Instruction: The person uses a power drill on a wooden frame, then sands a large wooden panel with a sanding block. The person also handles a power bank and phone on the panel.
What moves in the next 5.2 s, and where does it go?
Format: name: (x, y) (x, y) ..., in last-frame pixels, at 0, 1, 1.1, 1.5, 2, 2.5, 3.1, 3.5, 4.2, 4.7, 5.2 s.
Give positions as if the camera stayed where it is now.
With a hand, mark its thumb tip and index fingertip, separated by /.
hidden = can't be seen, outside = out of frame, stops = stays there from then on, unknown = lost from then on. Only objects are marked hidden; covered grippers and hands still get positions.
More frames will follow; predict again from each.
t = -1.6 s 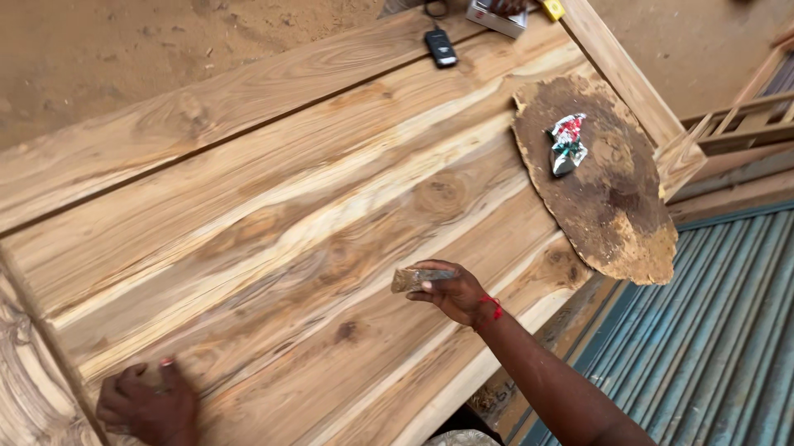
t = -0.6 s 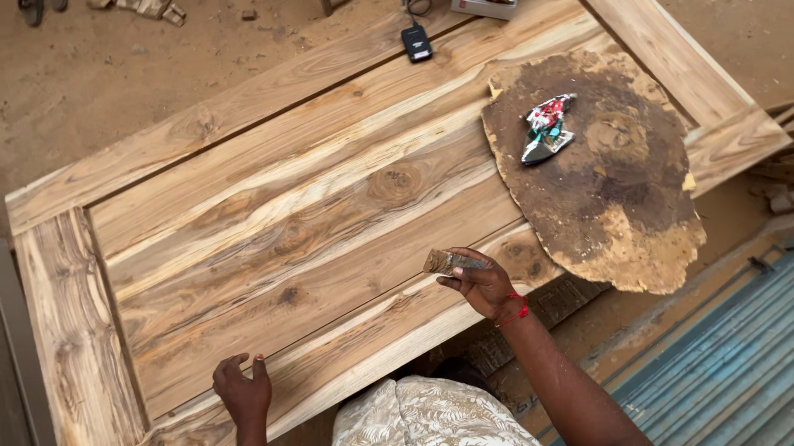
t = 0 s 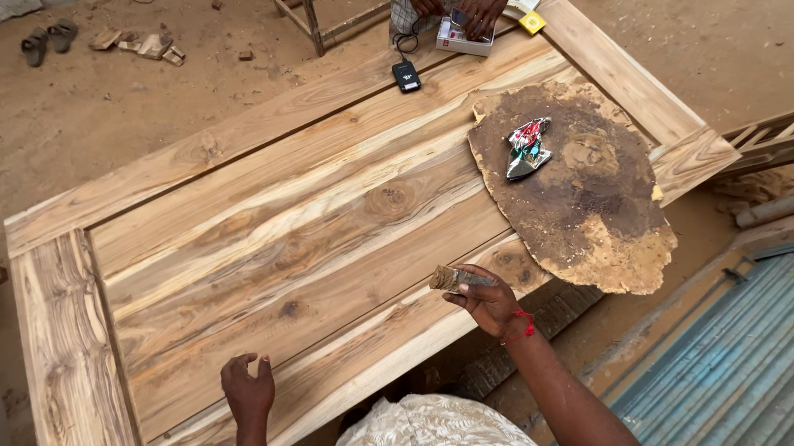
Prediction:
putty-covered metal scraper: (458, 279) (497, 257) (505, 249) (521, 229) (574, 223) (640, 210) (609, 170) (591, 146) (580, 162) (597, 179) (596, 167)
left hand: (266, 358)/(255, 357) (318, 281)/(307, 279) (338, 259)/(325, 256) (397, 120)/(403, 132) (476, 63)/(466, 68) (452, 237)/(438, 230) (515, 262)/(501, 241) (527, 260)/(513, 234) (527, 261)/(513, 231) (497, 153)/(481, 149) (504, 43)/(487, 60)
right hand: (465, 281)/(456, 264) (505, 262)/(494, 246) (511, 256)/(500, 242) (531, 234)/(520, 220) (577, 225)/(569, 213) (642, 216)/(639, 203) (591, 159)/(582, 144) (597, 151)/(586, 146) (580, 164)/(581, 161) (607, 185)/(596, 172) (600, 171)/(591, 162)

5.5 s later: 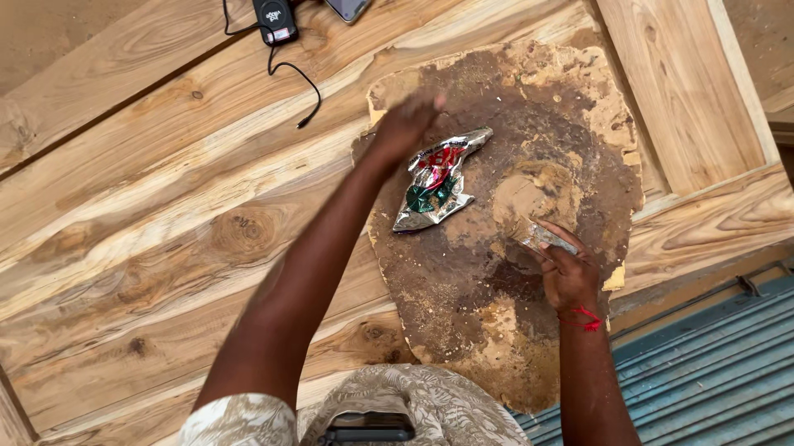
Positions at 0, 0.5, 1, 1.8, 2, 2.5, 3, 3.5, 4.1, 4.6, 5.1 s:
putty-covered metal scraper: (542, 238) (522, 234) (506, 241) (520, 247) (516, 250) (518, 251) (523, 247) (526, 233) (528, 232) (500, 222) (558, 262)
white charging cable: hidden hidden hidden hidden hidden hidden (181, 49) (181, 49) (259, 153) (220, 176) (293, 130)
left hand: (441, 96)/(436, 105) (342, 200)/(350, 199) (312, 243)/(323, 242) (324, 260)/(332, 260) (321, 266)/(328, 264) (313, 263)/(321, 263) (323, 235)/(327, 239) (290, 189)/(279, 188) (307, 251)/(303, 252) (239, 289)/(235, 282) (273, 15)/(285, 17)
right hand: (550, 244)/(545, 225) (534, 242)/(529, 218) (518, 247)/(512, 223) (532, 253)/(526, 229) (530, 254)/(522, 230) (530, 257)/(524, 233) (534, 252)/(531, 230) (537, 240)/(531, 216) (537, 238)/(533, 214) (514, 227)/(506, 204) (554, 243)/(549, 227)

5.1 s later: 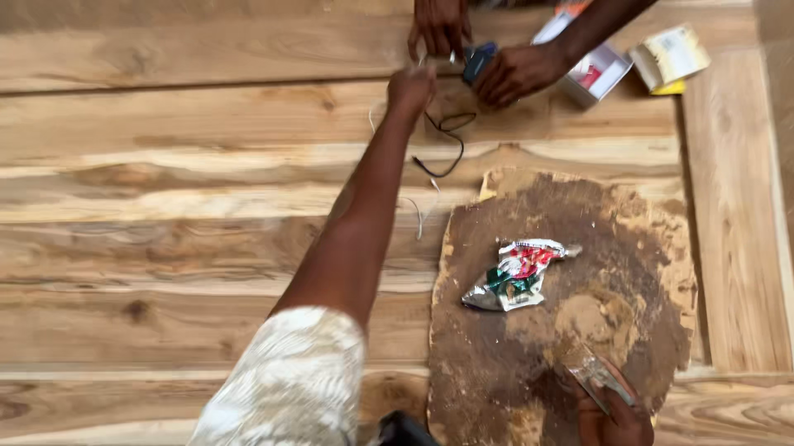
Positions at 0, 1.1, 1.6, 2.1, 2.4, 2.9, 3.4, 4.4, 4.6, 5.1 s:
putty-covered metal scraper: (595, 375) (582, 326) (566, 309) (566, 304) (571, 305) (568, 304) (571, 308) (559, 301) (562, 305) (566, 307)
white charging cable: (387, 155) (388, 159) (363, 151) (372, 138) (380, 156) (387, 151) (342, 128) (333, 129) (337, 130) (344, 128)
left hand: (428, 57)/(434, 62) (368, 156)/(364, 165) (413, 173)/(405, 173) (414, 172)/(418, 174) (387, 161)/(395, 160) (367, 167)/(371, 168) (437, 102)/(439, 104) (454, 107)/(455, 115) (458, 108)/(456, 118) (460, 113)/(455, 126)
right hand: (598, 357)/(594, 340) (595, 337)/(592, 314) (580, 320)/(577, 298) (579, 315)/(576, 295) (583, 317)/(581, 297) (580, 318)/(577, 298) (581, 317)/(578, 294) (572, 310)/(569, 289) (575, 314)/(572, 292) (579, 319)/(577, 295)

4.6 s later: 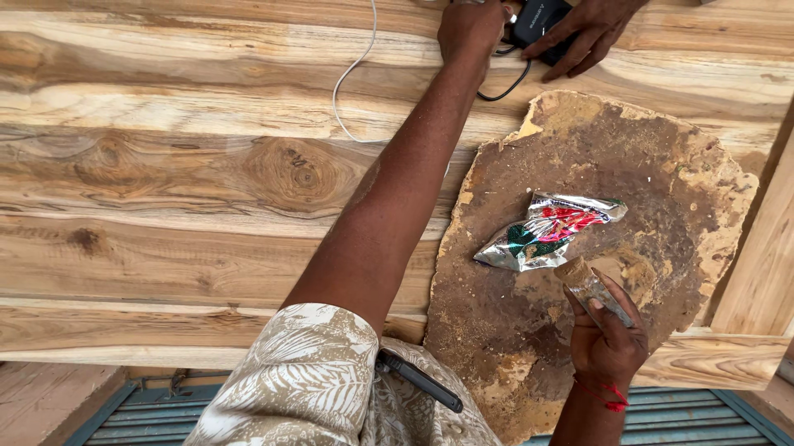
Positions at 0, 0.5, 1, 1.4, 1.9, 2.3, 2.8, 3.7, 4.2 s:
putty-covered metal scraper: (589, 290) (592, 292) (594, 293) (587, 313) (575, 336) (589, 356) (592, 362) (585, 365) (582, 351)
black power bank: (543, 26) (543, 26) (543, 26) (543, 26) (543, 26) (543, 26) (543, 26) (546, 34) (579, 46)
white charging cable: (337, 87) (356, 98) (381, 138) stops
left hand: (506, 6)/(499, 21) (507, 16)/(497, 35) (501, 28)/(498, 37) (467, 128)/(459, 141) (409, 193)/(408, 187) (510, 102)/(516, 80) (477, 100)/(500, 72) (483, 24)/outside (533, 45)/(523, 25)
right hand: (603, 304)/(604, 277) (606, 308)/(608, 280) (606, 310)/(607, 280) (598, 330)/(597, 296) (586, 355)/(588, 322) (600, 373)/(601, 341) (602, 380)/(604, 347) (597, 379)/(593, 353) (592, 367)/(591, 342)

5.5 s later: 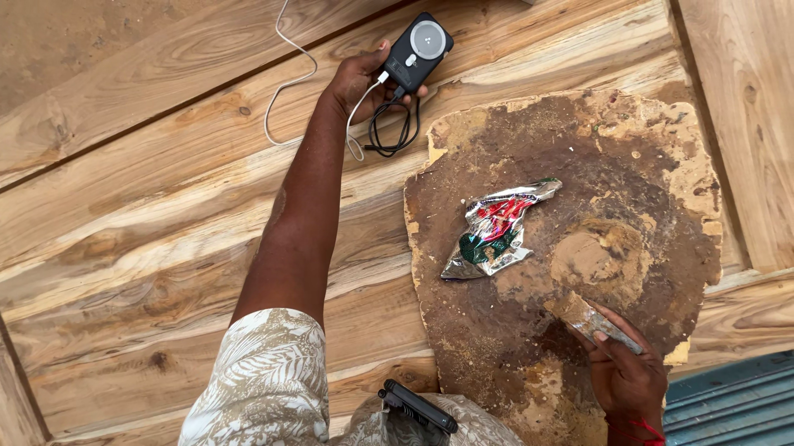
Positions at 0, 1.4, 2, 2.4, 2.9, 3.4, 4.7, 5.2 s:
putty-covered metal scraper: (591, 321) (584, 323) (585, 327) (581, 325) (578, 334) (532, 331) (507, 357) (492, 364)
smartphone with lit screen: hidden (418, 11) (440, 42) (418, 38) stops
left hand: (384, 39)/(412, 60) (397, 19)/(376, 6) (416, 98)/(410, 35) (428, 86)/(417, 20) (395, 204)/(393, 174) (314, 307)/(312, 287) (294, 363)/(291, 346) (286, 366)/(289, 353)
right hand: (607, 333)/(599, 306) (600, 335)/(588, 309) (598, 341)/(588, 318) (594, 338)/(584, 312) (596, 347)/(581, 315) (540, 348)/(534, 335) (521, 371)/(515, 343) (507, 376)/(500, 345)

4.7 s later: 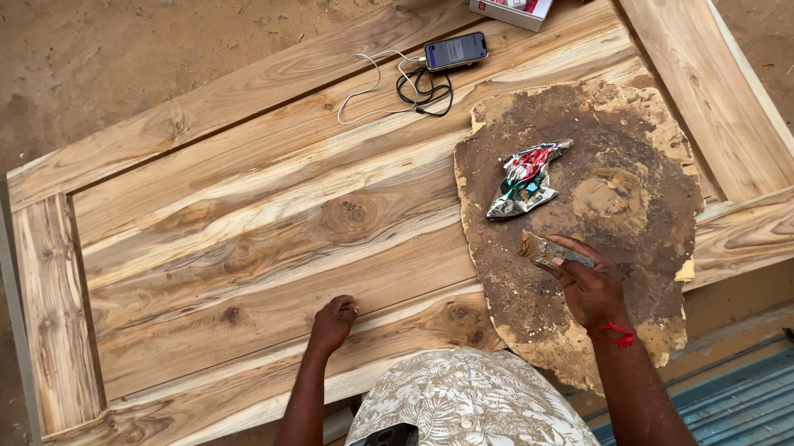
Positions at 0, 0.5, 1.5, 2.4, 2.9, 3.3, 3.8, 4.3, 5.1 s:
putty-covered metal scraper: (551, 253) (540, 256) (539, 252) (559, 264) (595, 286) (590, 276) (575, 271) (580, 271) (576, 263)
left hand: (357, 308)/(351, 298) (347, 315)/(348, 307) (339, 311)/(344, 307) (380, 241)/(372, 247) (436, 98)/(441, 89) (435, 91)/(440, 81) (428, 106)/(430, 94) (440, 90)/(444, 83) (424, 191)/(415, 175)
right hand: (564, 260)/(556, 241) (553, 261)/(544, 241) (549, 260)/(543, 241) (567, 271)/(559, 265) (602, 294)/(597, 279) (593, 288)/(591, 273) (578, 279)/(576, 266) (581, 282)/(579, 267) (580, 271)/(577, 257)

